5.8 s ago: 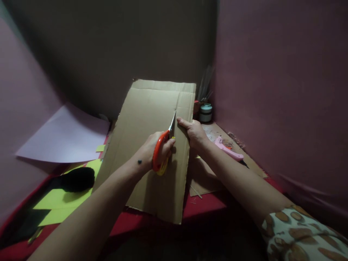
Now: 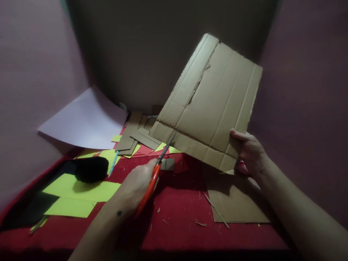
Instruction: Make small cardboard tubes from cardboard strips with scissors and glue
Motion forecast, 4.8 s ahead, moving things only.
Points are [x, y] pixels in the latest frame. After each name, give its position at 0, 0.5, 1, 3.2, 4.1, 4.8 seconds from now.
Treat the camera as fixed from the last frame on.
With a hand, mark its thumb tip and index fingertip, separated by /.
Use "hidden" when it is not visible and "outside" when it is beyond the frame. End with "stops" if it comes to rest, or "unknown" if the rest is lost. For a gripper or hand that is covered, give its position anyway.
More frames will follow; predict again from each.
scissors with red and yellow handles: hidden [156, 171] [157, 170] [162, 171] stops

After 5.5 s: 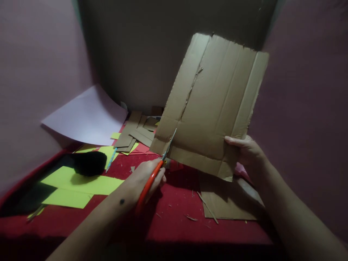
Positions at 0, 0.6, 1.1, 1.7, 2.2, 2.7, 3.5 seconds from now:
scissors with red and yellow handles: [159, 167] [163, 166] [165, 166] [164, 169] [164, 164] [164, 166] [167, 164]
large cardboard sheet: [213, 107] [210, 115] [209, 117] [206, 117] [209, 119] [214, 116] [212, 119]
left hand: [167, 171]/[163, 179] [167, 165]/[162, 175] [170, 166]/[167, 176] [171, 168]/[163, 178] [170, 163]/[165, 170] [169, 171]/[164, 172] [174, 164]/[167, 168]

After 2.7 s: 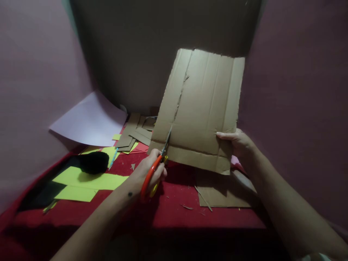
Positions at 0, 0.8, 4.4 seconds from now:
scissors with red and yellow handles: [160, 161] [163, 159] [130, 176]
large cardboard sheet: [201, 112] [200, 115] [96, 139]
left hand: [165, 165]/[160, 167] [169, 159]/[163, 163] [46, 157]/[7, 153]
right hand: [215, 136]/[214, 129] [215, 136]/[213, 130] [180, 144]/[182, 141]

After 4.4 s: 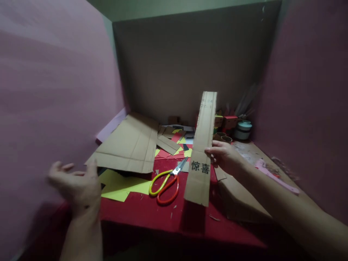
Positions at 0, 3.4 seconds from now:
long cardboard strip with printed characters: [202, 149] [210, 151]
left hand: [99, 159]/[76, 155] [208, 143]/[209, 144]
right hand: [205, 151]/[206, 148] [226, 168]/[211, 176]

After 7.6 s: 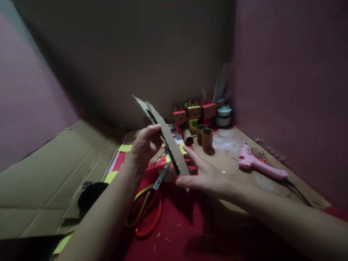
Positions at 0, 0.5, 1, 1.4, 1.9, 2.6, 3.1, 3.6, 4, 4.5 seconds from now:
short plain cardboard strip: [158, 133] [167, 154] [169, 151] [147, 145] [156, 152] [171, 175] stops
creased cardboard strip with torn end: [170, 149] [192, 186] [195, 183] [183, 158] [184, 157] [176, 158] [174, 157] [181, 158] [183, 155] [181, 157]
left hand: [162, 124]/[165, 124] [172, 147]/[169, 148] [167, 144]/[168, 150] [146, 139]/[148, 142] [157, 145]/[157, 147] [170, 150]/[165, 156] [168, 149]/[171, 150] [181, 163]/[177, 171] [179, 168]/[175, 177] [176, 159]/[170, 168]
right hand: [176, 183]/[176, 150] [183, 161]/[172, 173] [190, 149]/[173, 171] [191, 150]/[175, 174] [192, 150]/[177, 167] [190, 158]/[177, 177] [186, 169]/[181, 160] [186, 173]/[179, 168] [186, 170]/[180, 163] [186, 173]/[180, 166]

